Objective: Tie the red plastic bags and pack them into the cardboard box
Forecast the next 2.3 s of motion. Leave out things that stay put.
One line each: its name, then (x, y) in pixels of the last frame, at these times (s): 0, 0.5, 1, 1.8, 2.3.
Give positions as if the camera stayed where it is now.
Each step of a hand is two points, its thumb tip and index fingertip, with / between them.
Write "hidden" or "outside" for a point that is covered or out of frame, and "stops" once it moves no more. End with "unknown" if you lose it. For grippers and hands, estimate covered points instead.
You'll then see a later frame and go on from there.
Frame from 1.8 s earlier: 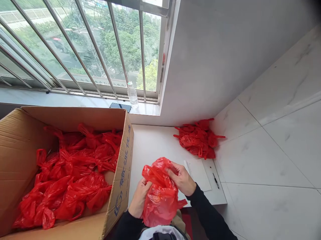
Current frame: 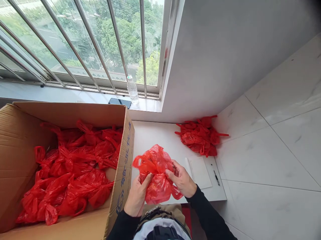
red plastic bag: (157, 174) (156, 173) (155, 174) (121, 202) (67, 201)
left hand: (154, 172)/(156, 169) (152, 176)/(154, 169) (153, 175)/(155, 171) (93, 211)/(106, 192) (31, 199)/(57, 189)
right hand: (166, 171)/(162, 164) (167, 170)/(162, 162) (165, 172)/(161, 160) (142, 211)/(140, 184) (132, 227)/(125, 213)

